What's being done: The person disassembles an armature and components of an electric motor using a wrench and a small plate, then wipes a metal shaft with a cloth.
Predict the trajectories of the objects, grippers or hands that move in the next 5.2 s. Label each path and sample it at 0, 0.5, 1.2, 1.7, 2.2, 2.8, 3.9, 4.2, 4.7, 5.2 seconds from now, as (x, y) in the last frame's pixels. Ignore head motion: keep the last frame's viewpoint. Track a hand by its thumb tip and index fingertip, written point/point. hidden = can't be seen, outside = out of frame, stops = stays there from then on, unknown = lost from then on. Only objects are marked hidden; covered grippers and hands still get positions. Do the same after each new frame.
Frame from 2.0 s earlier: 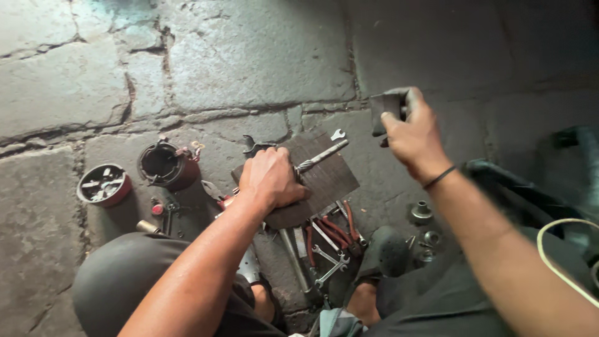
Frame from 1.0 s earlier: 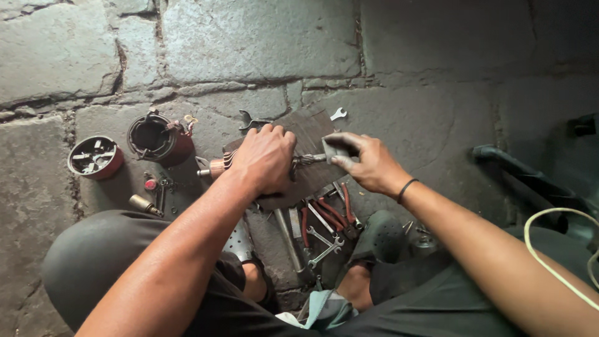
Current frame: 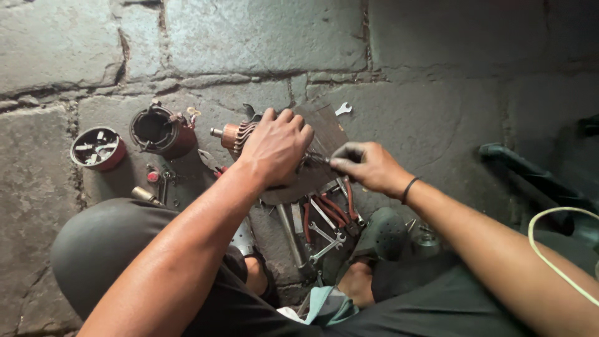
small dark piece of sandpaper: (344, 161) (354, 140) (354, 118) (348, 132) (325, 145) (330, 172) (360, 126) (360, 126) (359, 110) (354, 113)
left hand: (293, 166)/(299, 138) (294, 167)/(294, 130) (304, 165)/(288, 126) (305, 162)/(290, 127) (305, 166)/(290, 128) (307, 170)/(291, 130) (309, 169)/(294, 131) (311, 170)/(292, 132) (319, 166)/(289, 132) (320, 168)/(290, 131)
right hand: (334, 164)/(337, 165) (346, 141)/(347, 128) (364, 102)/(350, 115) (353, 118)/(348, 121) (309, 152)/(317, 151) (325, 155)/(329, 163) (364, 120)/(352, 104) (358, 121)/(351, 111) (351, 110)/(352, 110) (338, 114)/(346, 113)

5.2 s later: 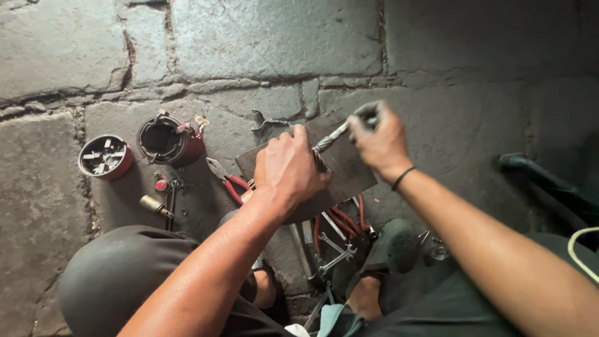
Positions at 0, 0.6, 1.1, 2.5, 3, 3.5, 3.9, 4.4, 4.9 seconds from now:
small dark piece of sandpaper: (365, 119) (348, 132) (368, 115) (351, 126) (371, 120) (369, 121) (378, 117) (360, 125) (365, 128)
right hand: (348, 120)/(356, 119) (337, 130)/(344, 129) (347, 114)/(353, 114) (339, 126)/(345, 125) (356, 115)/(365, 115) (351, 124)/(358, 123) (359, 116)/(366, 117) (345, 128)/(352, 127) (353, 123)/(361, 124)

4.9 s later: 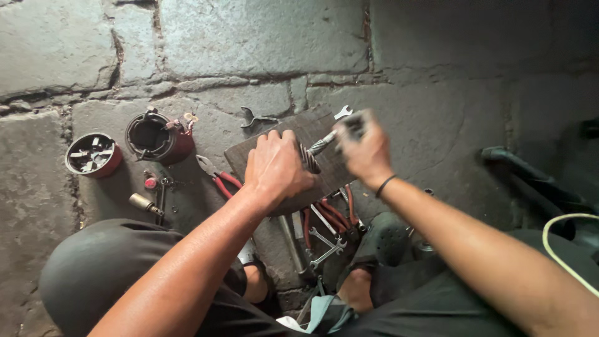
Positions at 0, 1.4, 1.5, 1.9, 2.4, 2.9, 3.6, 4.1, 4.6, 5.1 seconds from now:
small dark piece of sandpaper: (352, 126) (342, 146) (348, 135) (345, 134) (342, 139) (345, 133) (347, 142) (354, 114) (340, 132) (351, 114)
right hand: (340, 122)/(348, 123) (326, 135)/(335, 129) (336, 122)/(346, 114) (335, 121)/(344, 115) (335, 121)/(345, 112) (334, 121)/(342, 118) (338, 126)/(350, 118) (349, 117)/(357, 115) (332, 127)/(342, 124) (337, 113)/(347, 115)

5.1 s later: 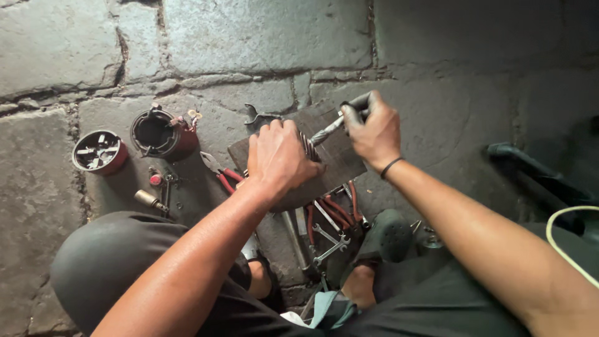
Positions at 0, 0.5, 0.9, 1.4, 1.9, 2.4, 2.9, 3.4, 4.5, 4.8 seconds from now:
small dark piece of sandpaper: (354, 110) (340, 126) (359, 108) (334, 129) (359, 107) (344, 122) (345, 123) (360, 107) (358, 112) (362, 113)
right hand: (340, 110)/(350, 111) (333, 122)/(344, 121) (342, 109)/(354, 110) (328, 124)/(338, 121) (344, 107)/(354, 107) (334, 122)/(346, 119) (337, 119)/(349, 119) (345, 109)/(357, 109) (342, 112)/(346, 110) (348, 110)/(350, 108)

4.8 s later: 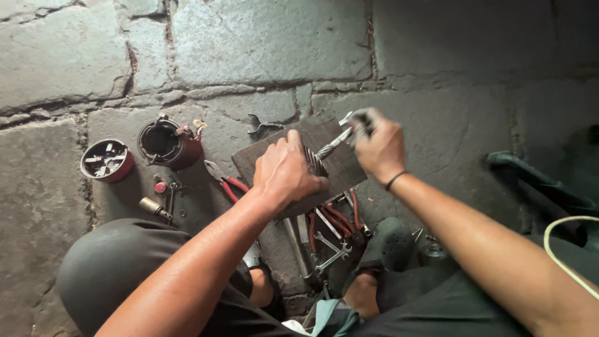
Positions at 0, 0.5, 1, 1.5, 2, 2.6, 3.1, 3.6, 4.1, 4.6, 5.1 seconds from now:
small dark piece of sandpaper: (362, 123) (342, 141) (349, 120) (340, 134) (356, 113) (334, 132) (358, 114) (335, 138) (358, 114) (336, 138) (353, 116)
right hand: (349, 120)/(350, 118) (334, 139)/(335, 135) (347, 119)/(358, 112) (332, 130)/(344, 128) (342, 117)/(357, 114) (331, 133)/(338, 124) (348, 118)/(353, 115) (349, 143)/(339, 129) (360, 128)/(352, 118) (349, 146)/(338, 133) (356, 131)/(351, 119)

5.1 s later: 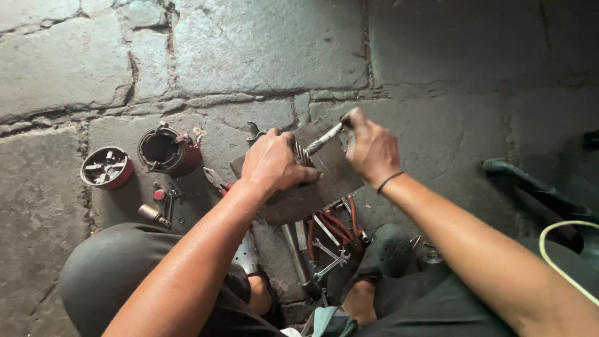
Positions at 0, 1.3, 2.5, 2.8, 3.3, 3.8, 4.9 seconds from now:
small dark piece of sandpaper: (347, 121) (355, 118) (330, 132) (328, 135) (351, 116) (330, 137) (355, 114)
right hand: (350, 135)/(345, 123) (355, 122)/(345, 112) (325, 134)/(335, 129) (325, 137)/(335, 129) (344, 122)/(354, 118) (336, 137)/(343, 131) (351, 119)/(360, 117)

